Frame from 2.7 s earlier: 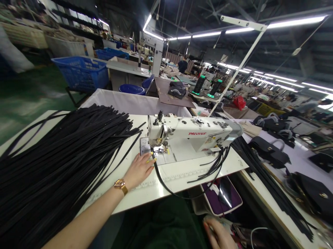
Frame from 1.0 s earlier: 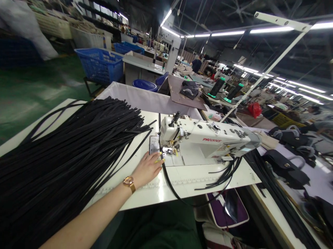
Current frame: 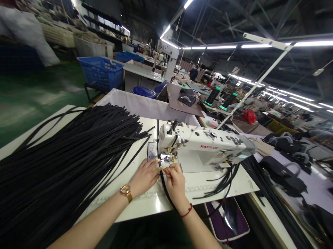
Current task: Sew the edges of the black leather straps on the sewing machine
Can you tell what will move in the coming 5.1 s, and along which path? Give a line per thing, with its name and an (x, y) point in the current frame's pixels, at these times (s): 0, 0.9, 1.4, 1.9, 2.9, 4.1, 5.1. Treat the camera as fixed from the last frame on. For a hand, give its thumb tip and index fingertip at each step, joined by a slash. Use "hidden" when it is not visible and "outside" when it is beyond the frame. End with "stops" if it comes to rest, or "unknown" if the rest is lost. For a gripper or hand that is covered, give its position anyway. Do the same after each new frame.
small metal thread snips: hidden hidden hidden (184, 178) (207, 226) hidden outside
left hand: (158, 174)/(163, 168) (159, 175)/(163, 169) (158, 175)/(163, 168) (158, 174)/(163, 167) (183, 204)/(184, 204) unknown

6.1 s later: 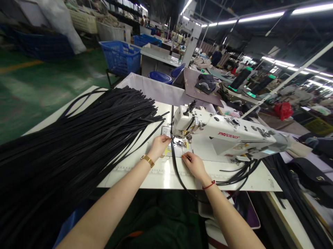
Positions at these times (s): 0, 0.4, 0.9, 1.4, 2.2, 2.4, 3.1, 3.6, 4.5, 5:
small metal thread snips: (188, 158) (187, 157) (187, 158) (187, 158) (182, 141) (183, 146) (194, 173) (190, 162) (186, 149) (190, 148)
left hand: (171, 139)/(171, 140) (171, 138)/(172, 139) (171, 137)/(172, 139) (172, 137)/(173, 139) (173, 137)/(174, 139) (169, 139)/(170, 137) (179, 168)/(179, 172) (173, 151)/(173, 154) (170, 141)/(170, 143) (170, 140)/(170, 141)
right hand: (184, 156)/(184, 159) (182, 155)/(183, 159) (182, 155)/(183, 159) (182, 155)/(183, 159) (177, 138)/(177, 141) (178, 145)/(177, 146) (185, 168)/(181, 165) (180, 148)/(175, 141) (185, 147)/(181, 143) (187, 145)/(184, 143)

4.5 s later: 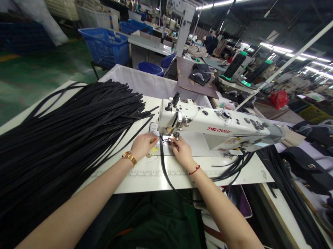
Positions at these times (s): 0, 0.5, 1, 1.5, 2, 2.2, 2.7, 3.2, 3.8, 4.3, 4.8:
black leather strap: (163, 167) (163, 167) (163, 167) (163, 167) (163, 167) (163, 167) (163, 167) (163, 167) (163, 159) stops
small metal thread snips: (176, 146) (180, 145) (180, 143) (179, 144) (178, 143) (178, 144) (176, 145) (175, 146) (167, 174) (167, 170) (167, 170)
right hand: (174, 145)/(170, 140) (177, 142)/(174, 139) (177, 142)/(174, 139) (177, 142)/(174, 139) (176, 142)/(173, 139) (170, 140)/(168, 139) (164, 138)/(165, 139) (167, 147)/(165, 149) (164, 173)/(160, 174) (163, 173)/(162, 161) (165, 172)/(161, 163)

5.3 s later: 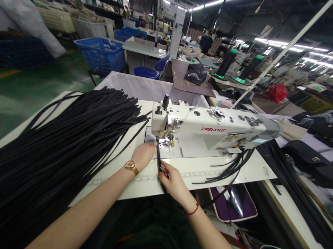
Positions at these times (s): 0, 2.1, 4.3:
black leather strap: (159, 163) (152, 162) (160, 161)
small metal thread snips: (164, 171) hidden (161, 182)
left hand: (154, 148)/(155, 147) (135, 131)/(138, 132) (142, 124)/(143, 126)

